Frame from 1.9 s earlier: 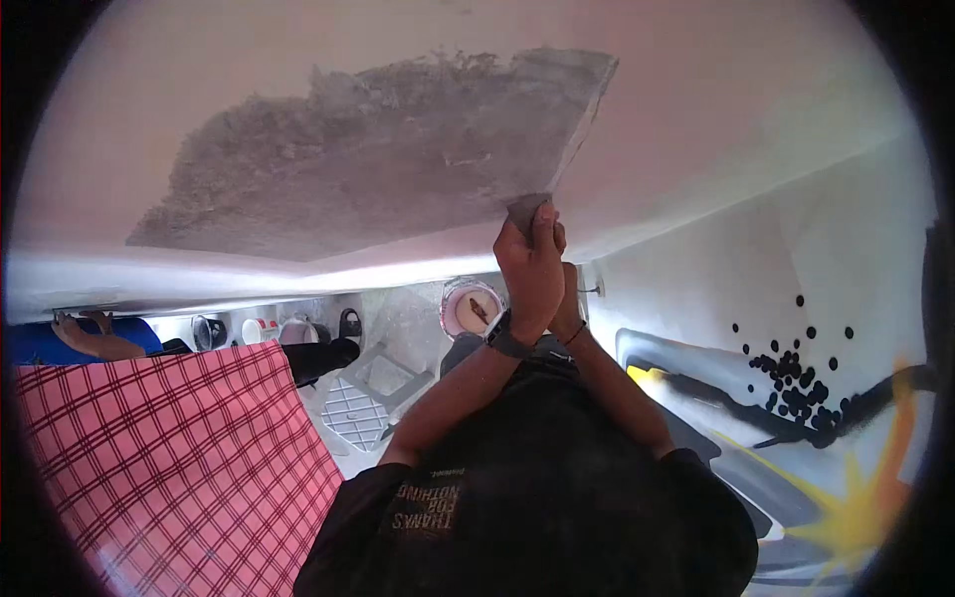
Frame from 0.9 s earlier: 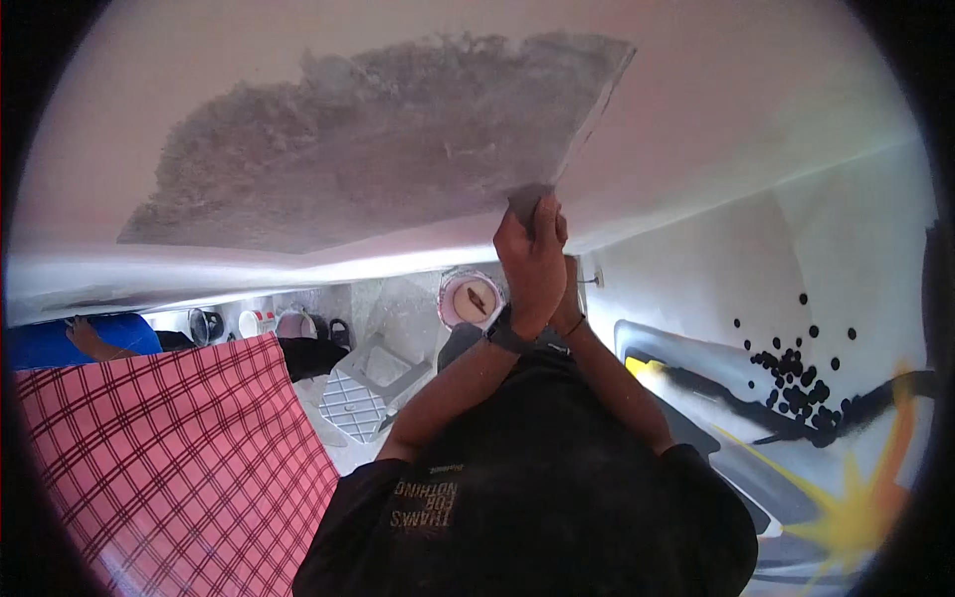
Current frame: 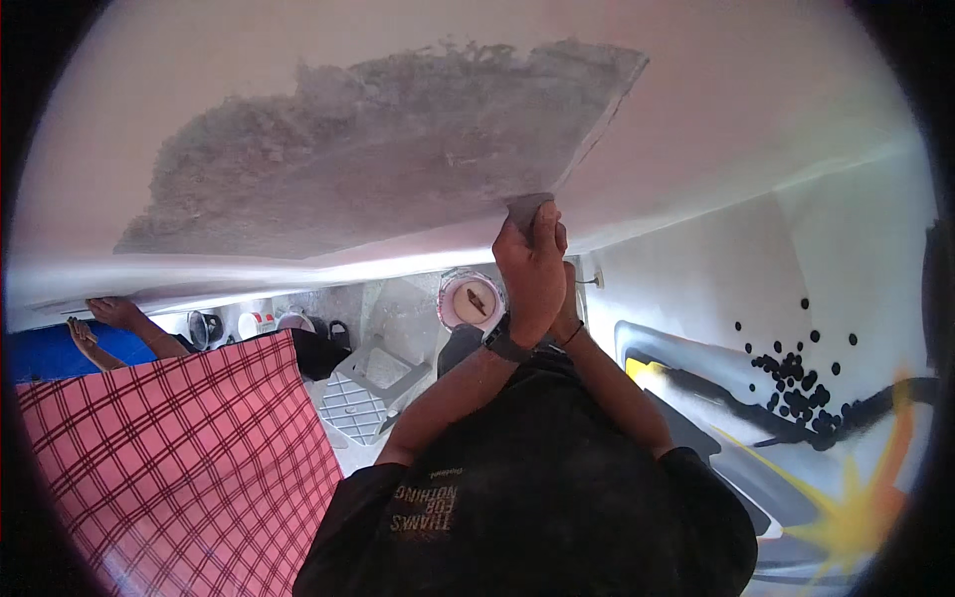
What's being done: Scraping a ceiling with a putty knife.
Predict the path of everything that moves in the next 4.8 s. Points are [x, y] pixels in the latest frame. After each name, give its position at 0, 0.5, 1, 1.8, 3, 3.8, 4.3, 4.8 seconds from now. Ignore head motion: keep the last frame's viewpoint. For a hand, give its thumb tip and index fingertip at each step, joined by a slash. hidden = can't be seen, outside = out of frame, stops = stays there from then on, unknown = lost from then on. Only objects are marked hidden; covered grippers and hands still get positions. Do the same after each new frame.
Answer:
metal putty knife: [525, 210] [544, 214] [559, 218] [545, 208] [566, 213] [566, 228] [573, 231] [580, 234]
left hand: [547, 206]/[553, 221] [567, 211]/[572, 226] [588, 219]/[590, 233] [570, 208]/[576, 223] [591, 215]/[598, 223] [589, 227]/[601, 244] [598, 232]/[607, 248] [608, 235]/[615, 254]
right hand: [518, 275]/[524, 271] [528, 279]/[535, 273] [539, 281]/[547, 280] [518, 282]/[533, 278] [558, 263]/[563, 272] [567, 266]/[565, 272] [571, 278]/[574, 285] [573, 283]/[577, 285]

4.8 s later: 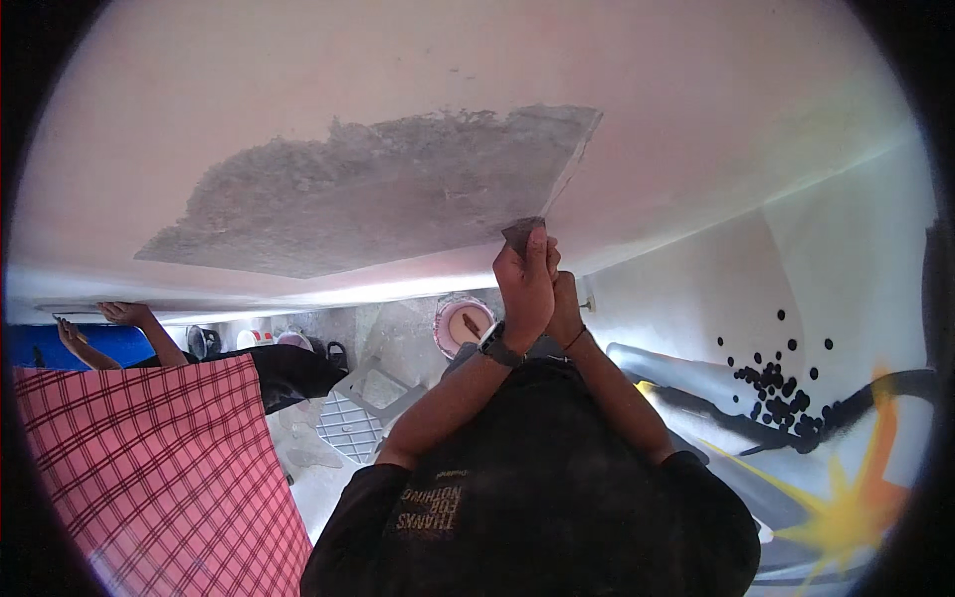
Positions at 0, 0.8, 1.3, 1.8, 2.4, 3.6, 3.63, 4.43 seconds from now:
metal putty knife: [519, 234] [517, 229] [515, 225] [512, 225] [515, 224] [510, 211] [509, 215] [494, 218]
left hand: [538, 231]/[551, 251] [537, 226]/[551, 246] [535, 220]/[546, 238] [531, 218]/[545, 240] [534, 217]/[547, 236] [527, 210]/[542, 232] [527, 210]/[542, 232] [511, 208]/[522, 228]
right hand: [522, 287]/[529, 289] [527, 284]/[535, 288] [524, 281]/[530, 276] [520, 279]/[528, 277] [521, 279]/[528, 283] [510, 283]/[515, 272] [509, 283]/[515, 272] [493, 281]/[500, 271]

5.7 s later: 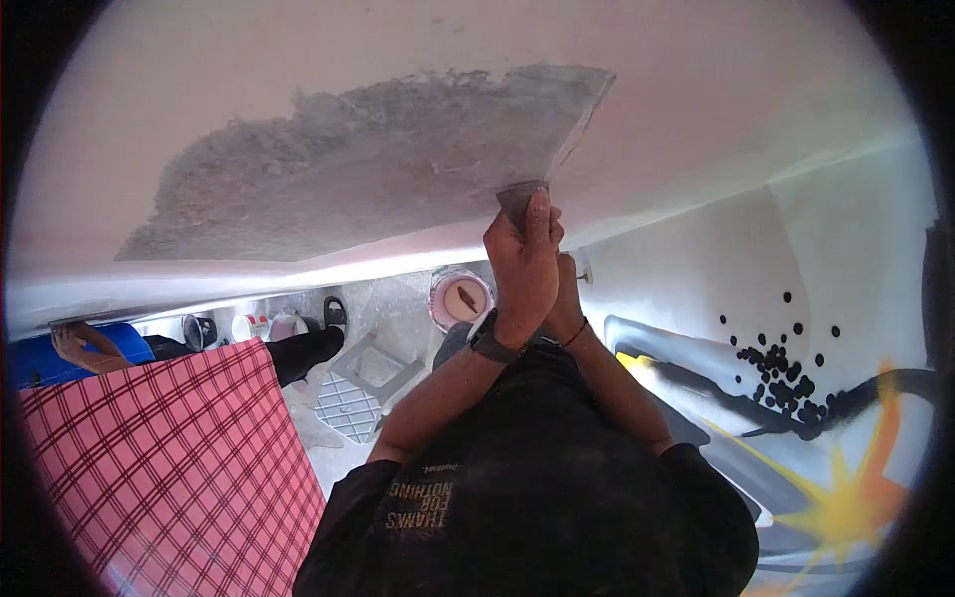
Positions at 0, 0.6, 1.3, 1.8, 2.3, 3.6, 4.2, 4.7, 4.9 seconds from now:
metal putty knife: [518, 200] [518, 206] [518, 205] [519, 208] [526, 205] [522, 196] [521, 193] [510, 191] [505, 184]
right hand: [510, 273]/[517, 264] [510, 272]/[518, 262] [503, 271]/[512, 261] [507, 270]/[518, 260] [510, 267]/[521, 250] [509, 265]/[518, 261] [502, 268]/[516, 249] [497, 263]/[511, 244] [488, 265]/[502, 245]

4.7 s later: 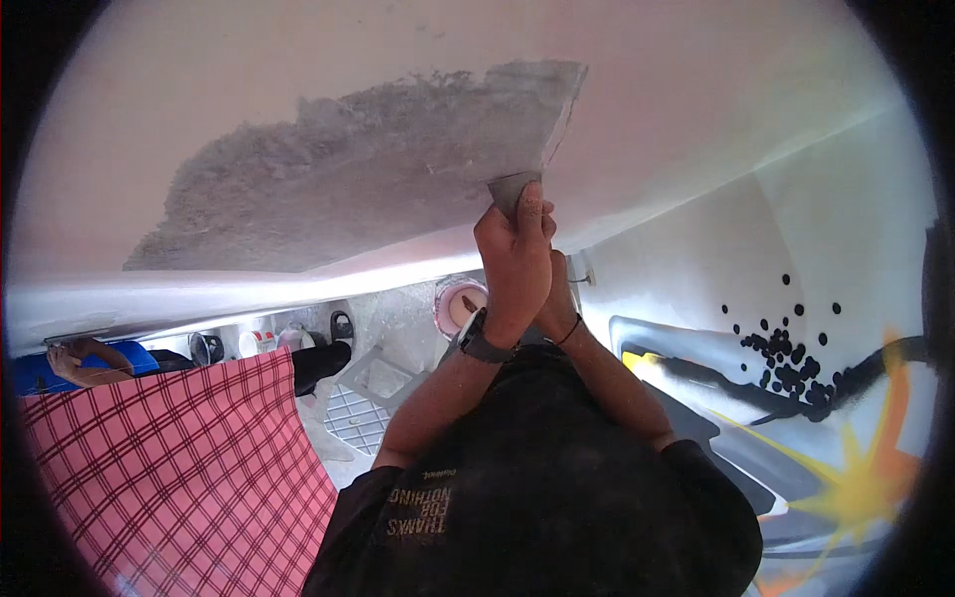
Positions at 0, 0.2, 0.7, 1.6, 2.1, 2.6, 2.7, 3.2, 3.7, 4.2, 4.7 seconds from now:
metal putty knife: [509, 194] [504, 187] [500, 178] [502, 179] [531, 197] [538, 194] [540, 196] [553, 199] [569, 202] [567, 208] [561, 208]
left hand: [536, 186]/[547, 213] [530, 182]/[542, 209] [520, 171]/[533, 199] [523, 179]/[536, 205] [550, 206]/[560, 226] [561, 206]/[568, 226] [565, 207]/[571, 227] [581, 213]/[585, 231] [596, 219]/[600, 237] [594, 224]/[599, 242] [588, 224]/[591, 244]
right hand: [501, 266]/[514, 247] [492, 269]/[505, 248] [487, 263]/[503, 238] [493, 250]/[502, 238] [516, 274]/[525, 248] [520, 275]/[529, 254] [525, 273]/[534, 253] [536, 280]/[543, 260] [547, 283]/[556, 269] [547, 288]/[552, 275] [539, 289]/[545, 274]

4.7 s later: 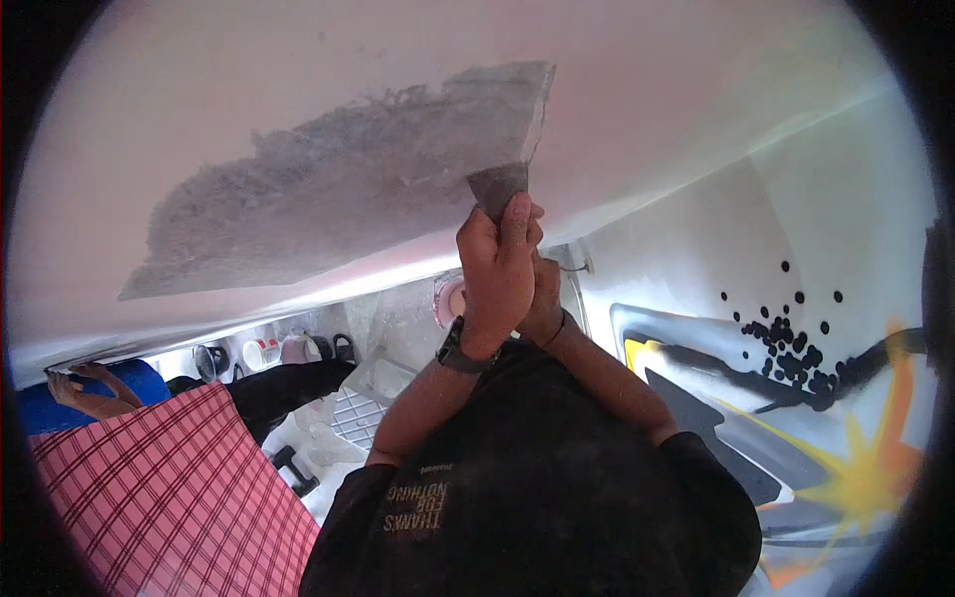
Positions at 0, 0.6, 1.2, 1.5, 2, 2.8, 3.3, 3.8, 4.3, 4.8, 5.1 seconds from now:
metal putty knife: [498, 188] [504, 191] [516, 197] [514, 194] [520, 196] [507, 201] [504, 203] [499, 194] [503, 190] [505, 184] [495, 190]
left hand: [521, 204]/[531, 226] [528, 197]/[541, 222] [539, 201]/[548, 223] [535, 200]/[547, 223] [541, 202]/[552, 227] [530, 205]/[542, 228] [528, 206]/[542, 231] [524, 199]/[535, 228] [525, 198]/[539, 222] [525, 199]/[537, 223] [520, 190]/[534, 201]
right hand: [490, 280]/[497, 263] [491, 282]/[499, 261] [500, 283]/[510, 258] [501, 286]/[510, 261] [507, 285]/[514, 257] [497, 291]/[506, 262] [495, 293]/[502, 266] [490, 293]/[499, 262] [493, 289]/[501, 260] [497, 287]/[507, 279] [494, 279]/[505, 278]

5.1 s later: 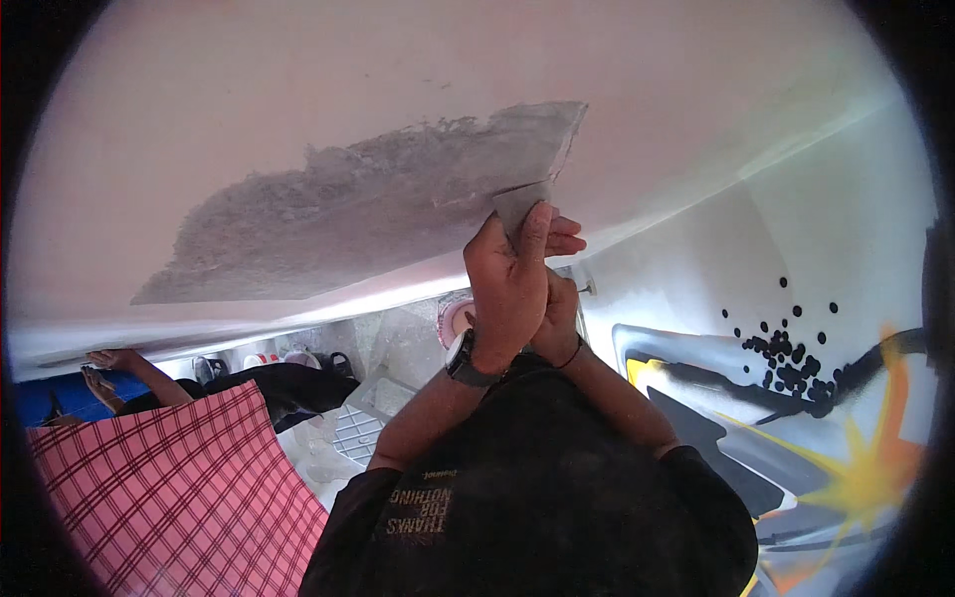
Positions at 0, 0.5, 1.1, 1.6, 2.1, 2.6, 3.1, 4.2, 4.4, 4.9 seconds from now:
metal putty knife: [516, 207] [504, 207] [496, 196] [508, 195] [506, 209] [501, 191] [509, 180] [483, 183] [480, 176] [472, 175]
left hand: [545, 209]/[555, 220] [529, 206]/[539, 214] [521, 202]/[533, 213] [536, 203]/[543, 224] [533, 209]/[541, 230] [519, 195]/[539, 211] [529, 192]/[545, 217] [498, 195]/[521, 217] [490, 185]/[514, 209] [486, 180]/[513, 201]
right hand: [510, 290]/[519, 289] [500, 289]/[508, 278] [495, 289]/[506, 288] [501, 290]/[512, 286] [501, 295]/[511, 289] [499, 284]/[509, 279] [503, 279]/[513, 279] [492, 293]/[493, 280] [487, 290]/[485, 269] [486, 283]/[488, 275]

